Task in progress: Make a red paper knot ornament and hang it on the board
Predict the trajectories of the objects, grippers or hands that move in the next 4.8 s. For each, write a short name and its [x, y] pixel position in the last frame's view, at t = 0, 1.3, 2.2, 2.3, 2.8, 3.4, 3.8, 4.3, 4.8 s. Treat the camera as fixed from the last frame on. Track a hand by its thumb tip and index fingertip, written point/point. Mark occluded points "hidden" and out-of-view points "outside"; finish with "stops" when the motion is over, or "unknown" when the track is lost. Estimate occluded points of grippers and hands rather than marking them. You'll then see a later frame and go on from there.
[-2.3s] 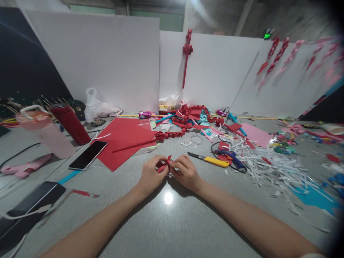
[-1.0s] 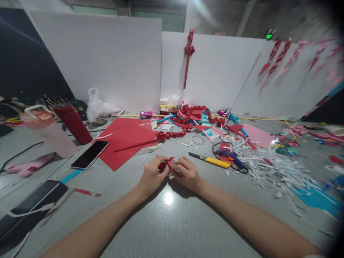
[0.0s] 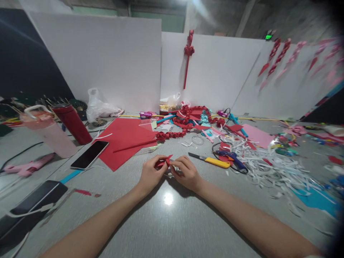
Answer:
right hand: [173, 167]/[169, 166] [175, 160]/[171, 152] [175, 161]/[171, 159] [174, 162]/[170, 158] [174, 164]/[169, 161] [175, 163]/[172, 160] [173, 167]/[170, 160] stops

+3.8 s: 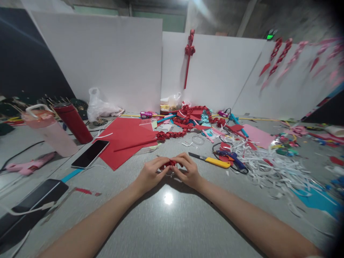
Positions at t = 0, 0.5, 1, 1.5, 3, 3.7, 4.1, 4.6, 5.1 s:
small red folded paper knot: [170, 164] [171, 164] [170, 165] [169, 165] [169, 165] [170, 171] stops
right hand: [173, 167]/[170, 160] [173, 166]/[170, 160] [173, 165]/[172, 161] [172, 165]/[171, 159] [172, 164]/[173, 162] [172, 165]/[172, 168] stops

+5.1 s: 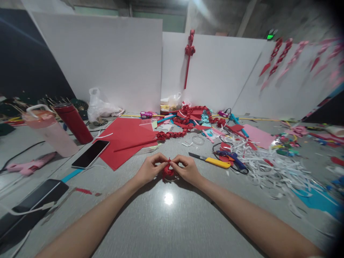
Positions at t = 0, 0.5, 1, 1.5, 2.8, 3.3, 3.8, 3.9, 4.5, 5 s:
small red folded paper knot: [169, 170] [170, 167] [168, 167] [168, 166] [168, 164] [168, 163] [168, 168] [168, 166] [168, 161] [167, 161]
left hand: [168, 163]/[168, 164] [172, 167]/[170, 162] [171, 166]/[169, 163] [169, 166]/[168, 163] [172, 167]/[170, 156] [170, 166]/[167, 152] [172, 169]/[172, 157] [169, 168]/[169, 156] [167, 164]/[167, 156] [169, 163]/[167, 156]

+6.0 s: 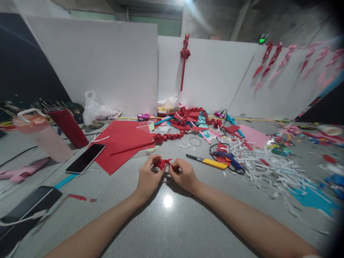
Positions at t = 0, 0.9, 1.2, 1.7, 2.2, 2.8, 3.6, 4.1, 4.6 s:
right hand: [170, 167]/[173, 171] [171, 164]/[169, 156] [168, 164]/[167, 163] [172, 163]/[171, 163] [172, 164]/[170, 166] [171, 165]/[169, 164] [171, 166]/[167, 163] [168, 164]/[168, 162] [170, 161]/[169, 160]

